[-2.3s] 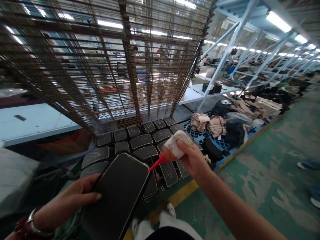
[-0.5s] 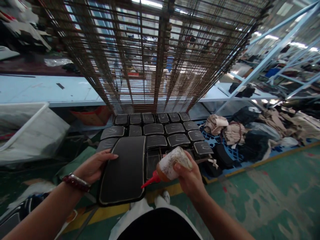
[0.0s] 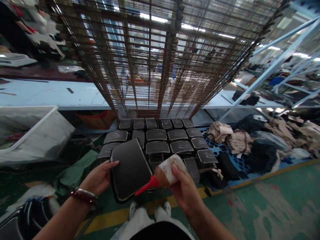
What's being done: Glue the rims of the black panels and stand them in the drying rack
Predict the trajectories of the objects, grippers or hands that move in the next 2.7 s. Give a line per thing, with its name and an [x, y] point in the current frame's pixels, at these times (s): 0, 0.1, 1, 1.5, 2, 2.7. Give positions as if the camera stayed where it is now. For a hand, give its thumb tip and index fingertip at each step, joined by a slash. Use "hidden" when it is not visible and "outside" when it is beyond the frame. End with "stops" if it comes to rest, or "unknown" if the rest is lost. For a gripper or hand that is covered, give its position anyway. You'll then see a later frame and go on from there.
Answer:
glue bottle with red nozzle: [167, 172] [168, 160] [139, 154] [148, 156] [149, 163] [149, 166]
black rounded panel: [130, 169] [135, 172] [115, 174] [96, 184] [99, 168] [101, 168]
left hand: [122, 165]/[123, 158] [125, 167]/[127, 160] [112, 173]/[114, 166] [101, 190]/[99, 187] [98, 173]/[101, 174] [98, 171]/[100, 172]
right hand: [174, 164]/[172, 162] [172, 156]/[170, 154] [138, 152]/[144, 144] [147, 151]/[152, 150] [146, 158]/[155, 158] [146, 162]/[156, 162]

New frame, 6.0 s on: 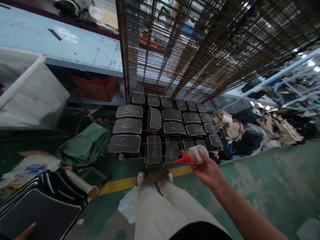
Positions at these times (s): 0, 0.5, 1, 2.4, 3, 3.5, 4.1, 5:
glue bottle with red nozzle: [195, 155] [211, 152] [251, 149] [316, 145] [319, 158] [305, 150] [302, 158] [300, 168]
black rounded panel: hidden hidden [196, 176] outside [319, 188] [302, 178] [294, 183] [240, 162]
right hand: [198, 150]/[199, 150] [215, 148]/[211, 147] [257, 145]/[252, 143] outside/[309, 137] outside/[311, 148] outside/[303, 145] [318, 156]/[297, 150] [317, 169]/[293, 155]

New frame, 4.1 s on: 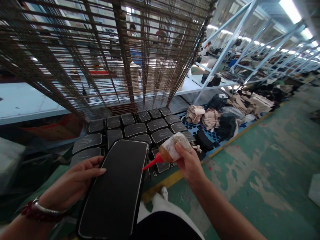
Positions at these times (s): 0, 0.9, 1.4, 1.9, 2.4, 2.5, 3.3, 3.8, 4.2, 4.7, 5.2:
glue bottle with red nozzle: [173, 149] [165, 161] [171, 145] [168, 152] [166, 150] [168, 143] [142, 163] [149, 157] [142, 163] [174, 125] [174, 129]
black rounded panel: [115, 189] [106, 178] [111, 171] [116, 164] [120, 159] [120, 159] [129, 144] [131, 148] [117, 160] [115, 172] [113, 174]
left hand: [111, 172]/[114, 161] [95, 165]/[96, 157] unknown
right hand: [176, 144]/[176, 141] [168, 159]/[168, 148] [175, 142]/[176, 138] [171, 149]/[173, 145] [169, 148]/[172, 140] [171, 142]/[175, 135] [147, 156]/[144, 155] [153, 151]/[148, 149] [145, 154]/[139, 152] [179, 121]/[179, 118] [178, 125]/[178, 122]

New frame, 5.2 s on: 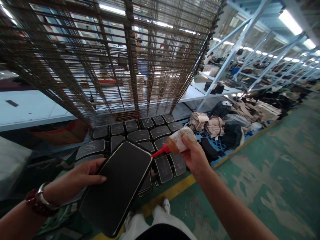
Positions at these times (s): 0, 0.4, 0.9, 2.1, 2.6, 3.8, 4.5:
glue bottle with red nozzle: [179, 141] [179, 145] [173, 156] [167, 171] [164, 145] [217, 167] [241, 193]
black rounded panel: [117, 187] [117, 189] [116, 193] [113, 177] [141, 181] [154, 167] [179, 160]
left hand: [110, 179]/[120, 167] [112, 179]/[120, 167] [114, 177]/[121, 166] [108, 167]/[109, 161] [131, 176]/[133, 167] [150, 171]/[148, 167] [176, 158]/[175, 159]
right hand: [183, 137]/[183, 134] [182, 141]/[182, 139] [177, 151]/[177, 148] [169, 170]/[170, 162] [165, 143]/[169, 138] [218, 163]/[219, 163] [241, 188]/[243, 192]

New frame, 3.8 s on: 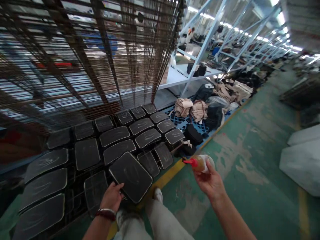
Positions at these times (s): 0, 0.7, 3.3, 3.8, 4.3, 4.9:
glue bottle with red nozzle: [202, 164] [224, 181] hidden hidden [80, 200] [14, 210]
black rounded panel: [130, 177] [167, 152] hidden hidden hidden [162, 161]
left hand: [125, 183]/[123, 178] [161, 153]/[159, 154] unknown
right hand: [203, 160]/[203, 158] [225, 177]/[226, 179] unknown

